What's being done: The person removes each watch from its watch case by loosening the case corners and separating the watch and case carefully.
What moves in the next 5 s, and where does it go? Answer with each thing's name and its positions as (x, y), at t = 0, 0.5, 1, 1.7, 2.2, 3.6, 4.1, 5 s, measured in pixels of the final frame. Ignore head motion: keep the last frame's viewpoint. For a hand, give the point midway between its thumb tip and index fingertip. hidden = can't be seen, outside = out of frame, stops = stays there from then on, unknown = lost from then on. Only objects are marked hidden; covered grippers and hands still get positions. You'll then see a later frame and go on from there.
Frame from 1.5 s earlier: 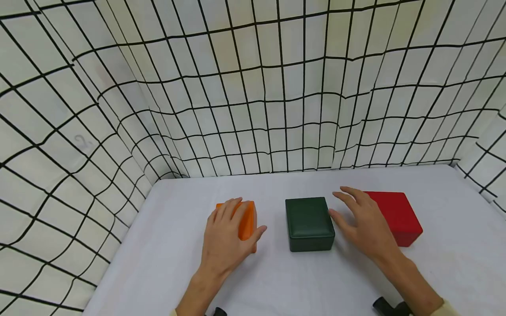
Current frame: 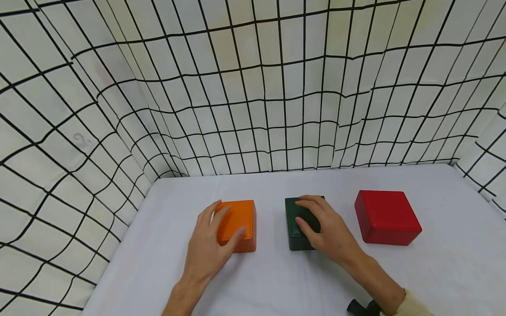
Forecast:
left hand: (229, 219) (223, 220) (219, 219) (218, 218) (213, 219) (215, 226) stops
right hand: (286, 212) (274, 213) (263, 216) (251, 219) (240, 220) (230, 228) (230, 225) (229, 219)

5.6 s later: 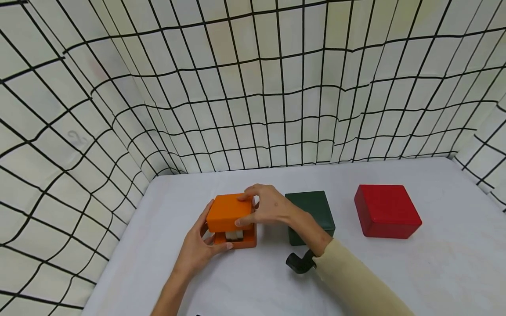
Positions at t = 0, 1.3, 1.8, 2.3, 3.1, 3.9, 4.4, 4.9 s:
orange hinged watch case: (232, 218) (232, 213) (231, 213) (230, 214) (231, 212) (232, 207) stops
right hand: (228, 210) (227, 198) (227, 200) (224, 210) (222, 207) (223, 197) (225, 186) (228, 179)

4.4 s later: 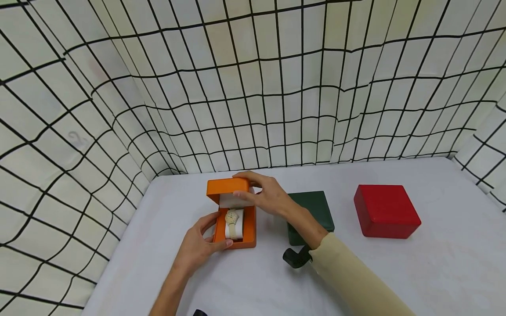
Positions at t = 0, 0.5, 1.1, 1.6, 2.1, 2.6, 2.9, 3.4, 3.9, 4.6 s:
right hand: (225, 186) (228, 179) (238, 179) (239, 201) (234, 214) (230, 220) (227, 219) (223, 220) (222, 223) (221, 224)

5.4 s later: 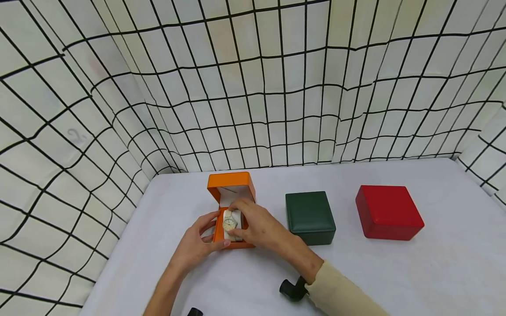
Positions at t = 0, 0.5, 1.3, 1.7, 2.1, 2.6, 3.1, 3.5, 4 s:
left hand: (216, 224) (216, 225) (211, 213) (216, 207) (216, 207) (214, 207) (216, 208) (217, 214) (217, 216)

